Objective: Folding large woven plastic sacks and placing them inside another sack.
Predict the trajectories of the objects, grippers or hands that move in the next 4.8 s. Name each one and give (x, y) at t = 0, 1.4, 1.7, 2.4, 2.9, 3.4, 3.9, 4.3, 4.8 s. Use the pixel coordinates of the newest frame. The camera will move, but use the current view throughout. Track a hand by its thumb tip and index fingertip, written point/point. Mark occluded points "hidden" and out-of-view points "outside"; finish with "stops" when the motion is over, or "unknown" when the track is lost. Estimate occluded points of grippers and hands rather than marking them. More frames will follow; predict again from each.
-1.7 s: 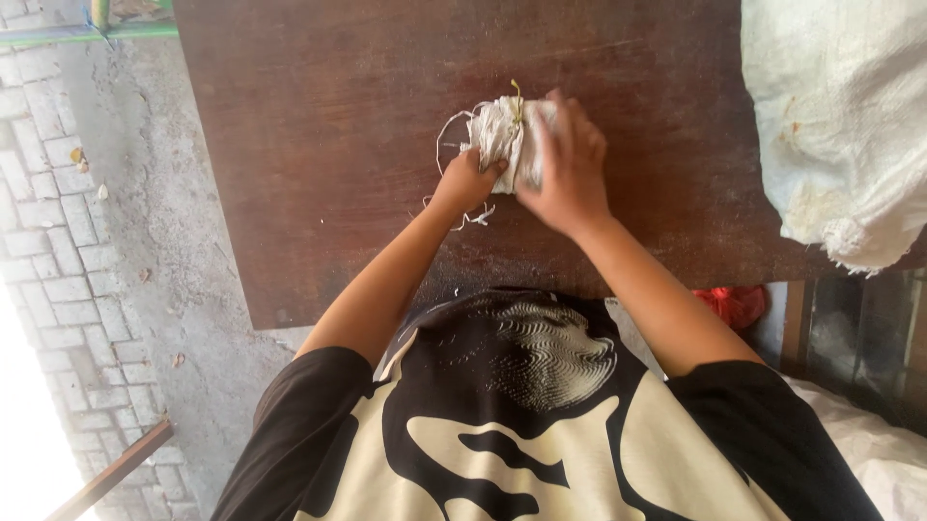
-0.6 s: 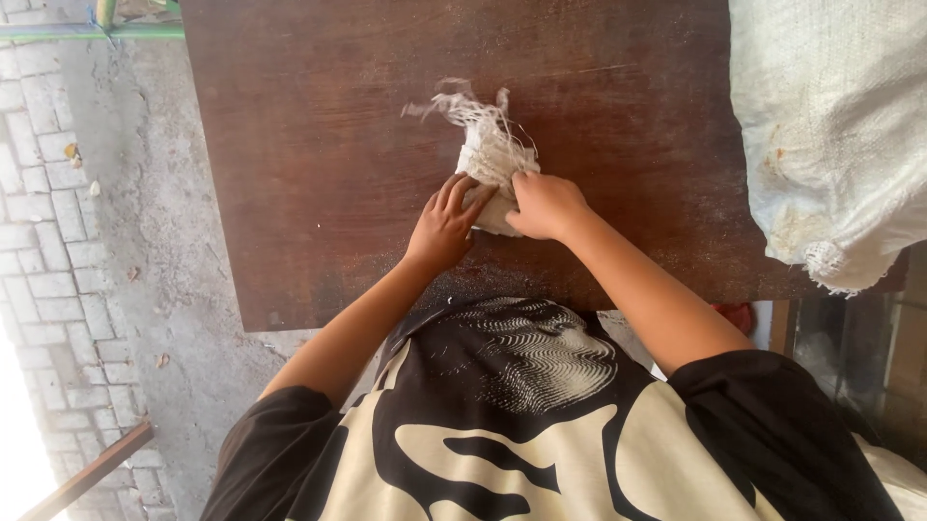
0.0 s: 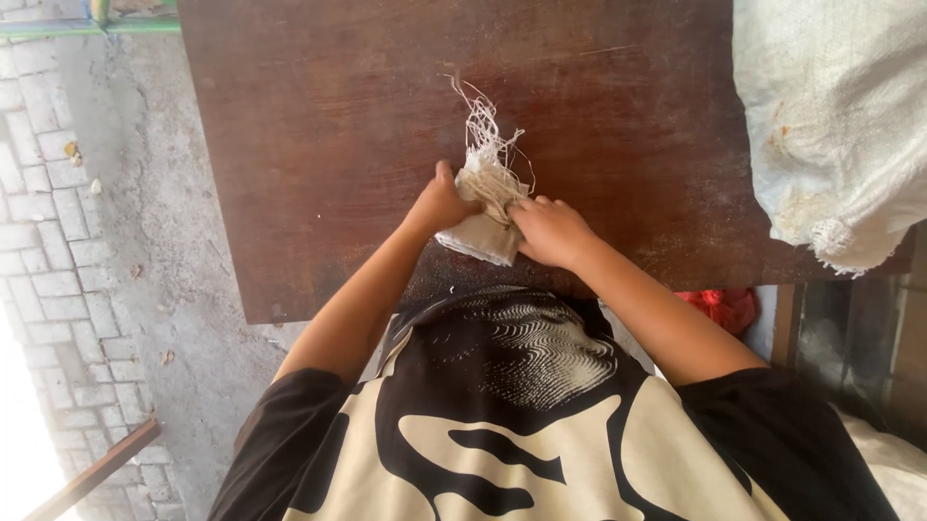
small folded and tied white sack bundle: (485, 211) (502, 182) (525, 184) (895, 213) (783, 242) (820, 161) hidden hidden hidden
large filled white woven sack with rust stains: (837, 98) (837, 98) (837, 98) (837, 98) (867, 53) outside (802, 54) (773, 52) (750, 51)
left hand: (479, 202)/(444, 163) (479, 184)/(470, 160) (504, 201)/(494, 168) (874, 246)/(907, 140) (751, 169)/(749, 175) outside outside (775, 200)/(784, 192) (730, 183)/(726, 175)
right hand: (522, 249)/(516, 214) (525, 213)/(548, 174) (548, 224)/(571, 180) (854, 266)/(873, 205) (807, 271)/(806, 232) (803, 180)/(830, 164) (776, 98)/(805, 80) (807, 161)/(812, 140) (798, 143)/(896, 75)

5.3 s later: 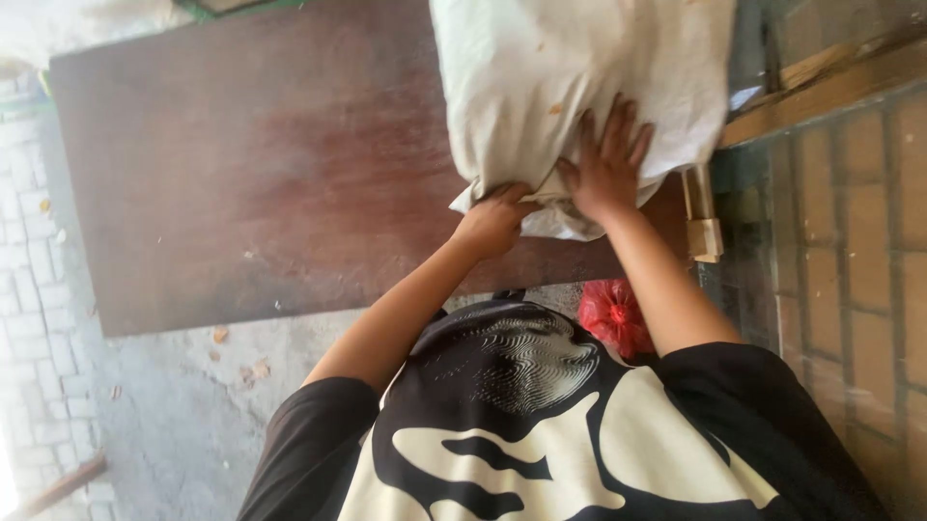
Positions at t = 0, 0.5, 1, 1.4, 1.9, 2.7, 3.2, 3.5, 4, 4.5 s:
large filled white woven sack with rust stains: (579, 87) (633, 1) stops
white sack printed GARAM BERYODIUM: (72, 23) (72, 23) (72, 23) (72, 23) outside outside outside outside (42, 99) (204, 123)
left hand: (509, 224)/(538, 214) (378, 259)/(388, 246) (288, 225)/(300, 215) (233, 128)/(242, 107) (221, 0)/outside outside (253, 118)/(245, 74) (262, 189)/(270, 155) (142, 142)/(118, 118) (171, 137)/(194, 130)
right hand: (557, 160)/(592, 108) (444, 232)/(442, 217) (339, 232)/(348, 183) (340, 226)/(348, 149) (340, 216)/(352, 140) (345, 218)/(351, 139) (331, 148)/(369, 119) (306, 167)/(308, 132) (296, 199)/(294, 185) (494, 165)/(494, 136)

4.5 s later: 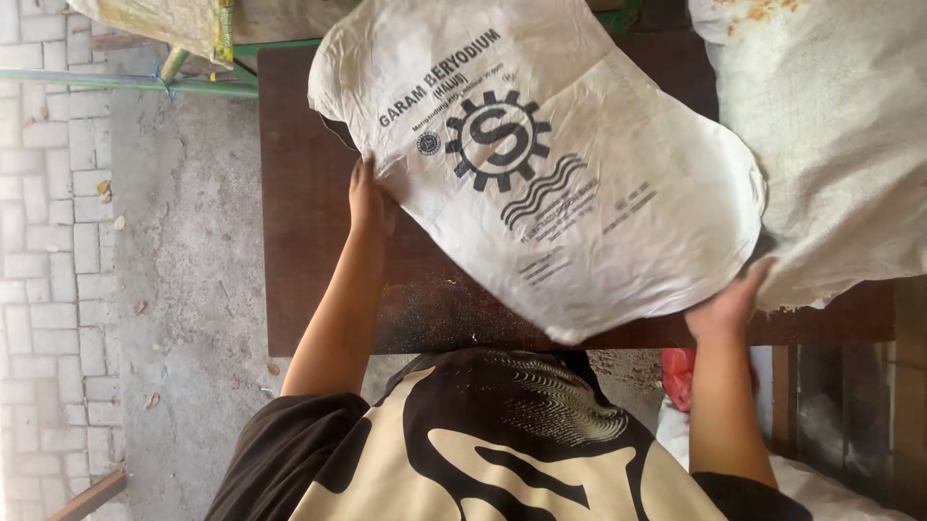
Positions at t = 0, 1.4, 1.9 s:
white sack printed GARAM BERYODIUM: (536, 166) (520, 168) (504, 173)
left hand: (370, 154)/(377, 149) (333, 232)/(327, 233) (301, 265)/(292, 261)
right hand: (776, 257)/(735, 226) (596, 276)/(623, 227) (601, 278)/(624, 226)

